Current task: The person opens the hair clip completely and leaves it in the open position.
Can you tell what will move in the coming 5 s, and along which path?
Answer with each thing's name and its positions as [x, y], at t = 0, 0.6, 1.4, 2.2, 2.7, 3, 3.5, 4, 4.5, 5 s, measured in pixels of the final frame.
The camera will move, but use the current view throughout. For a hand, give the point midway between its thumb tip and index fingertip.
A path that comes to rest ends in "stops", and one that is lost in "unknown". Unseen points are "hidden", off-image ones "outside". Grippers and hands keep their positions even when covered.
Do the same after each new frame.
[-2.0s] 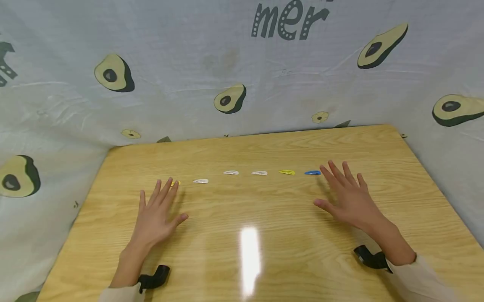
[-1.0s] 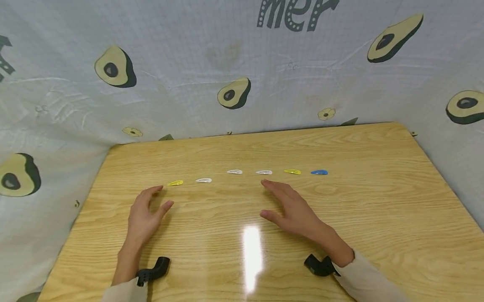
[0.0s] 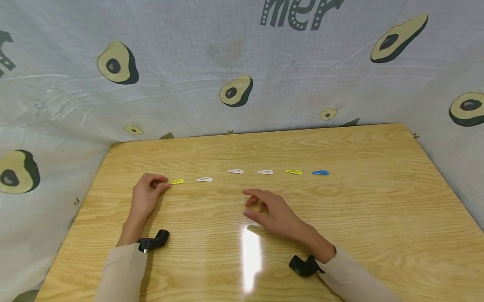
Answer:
yellow snap hair clip: [176, 182] [177, 180] [177, 183] [178, 189] [179, 190] [182, 189] [194, 193] [208, 196] [223, 197] [239, 200]
left hand: [165, 182] [167, 183] [167, 185] [169, 190] [171, 191] [175, 191] [186, 195] [200, 199] [214, 199] [230, 204]
right hand: [240, 203] [222, 198] [196, 187] [178, 186] [179, 189] [183, 188] [196, 192] [210, 194] [224, 196] [240, 199]

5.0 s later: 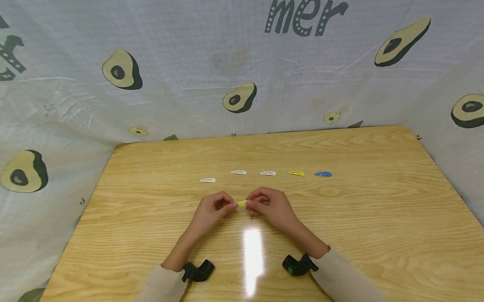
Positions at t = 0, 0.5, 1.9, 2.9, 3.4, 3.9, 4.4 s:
yellow snap hair clip: [242, 203] [252, 208] [270, 229] [269, 229] [269, 232] [268, 230] [266, 224]
left hand: [232, 206] [243, 211] [260, 232] [259, 234] [258, 239] [257, 237] [256, 228]
right hand: [243, 202] [254, 208] [271, 230] [271, 230] [271, 233] [271, 231] [270, 227]

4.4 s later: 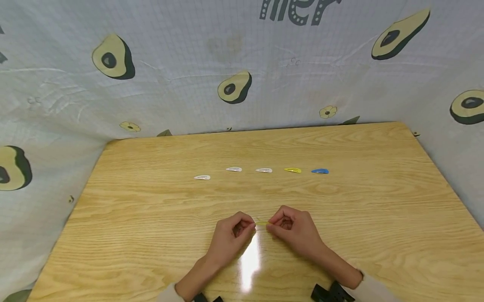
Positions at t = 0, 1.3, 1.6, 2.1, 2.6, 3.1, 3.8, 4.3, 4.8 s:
yellow snap hair clip: [262, 223] [210, 196] [198, 192] [187, 187] [176, 183] [168, 181] stops
left hand: [251, 227] [200, 199] [189, 195] [176, 188] [166, 183] [158, 181] stops
right hand: [265, 225] [213, 198] [203, 192] [190, 188] [179, 184] [172, 183] [167, 181] stops

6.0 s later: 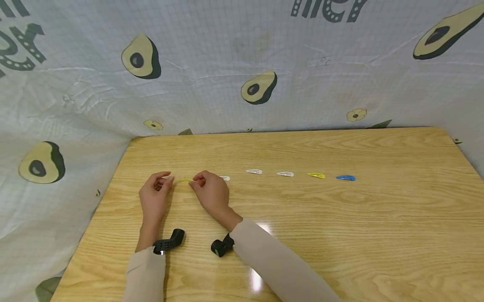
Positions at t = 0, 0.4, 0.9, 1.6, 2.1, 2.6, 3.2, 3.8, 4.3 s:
white snap hair clip: [224, 178] [224, 178] [224, 178] [224, 178] [224, 180] [223, 181] [222, 182] [223, 183] [227, 190]
left hand: [169, 174] [175, 170] [202, 175] [212, 178] [213, 179] [213, 179] [214, 180] [214, 180] [216, 186]
right hand: [189, 181] [192, 181] [213, 178] [224, 179] [223, 180] [224, 182] [224, 183] [224, 184] [227, 190]

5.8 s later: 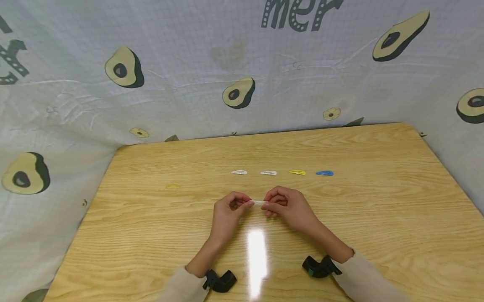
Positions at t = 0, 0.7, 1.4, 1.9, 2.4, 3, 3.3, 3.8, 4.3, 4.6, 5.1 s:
white snap hair clip: [259, 202] [272, 208] [272, 208] [272, 209] [272, 209] [270, 209] [270, 209] [270, 209] [269, 207] [264, 202] [244, 192]
left hand: [248, 202] [262, 209] [261, 210] [261, 210] [262, 210] [261, 211] [261, 213] [261, 214] [260, 210] [254, 204] [235, 194]
right hand: [260, 204] [275, 209] [272, 208] [272, 209] [273, 210] [272, 210] [273, 210] [273, 211] [271, 209] [267, 204] [246, 194]

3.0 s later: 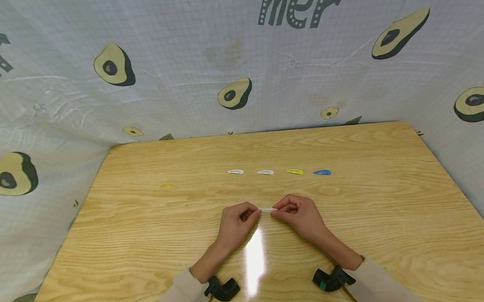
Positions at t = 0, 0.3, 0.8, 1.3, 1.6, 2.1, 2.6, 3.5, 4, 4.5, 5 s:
white snap hair clip: [267, 210] [267, 210] [267, 210] [266, 208] [261, 203] [240, 193] [221, 188] [205, 179] stops
left hand: [258, 212] [258, 214] [258, 215] [257, 211] [251, 205] [231, 195] [212, 189] [195, 181] stops
right hand: [269, 211] [270, 211] [269, 212] [268, 210] [263, 205] [243, 195] [224, 188] [209, 181] stops

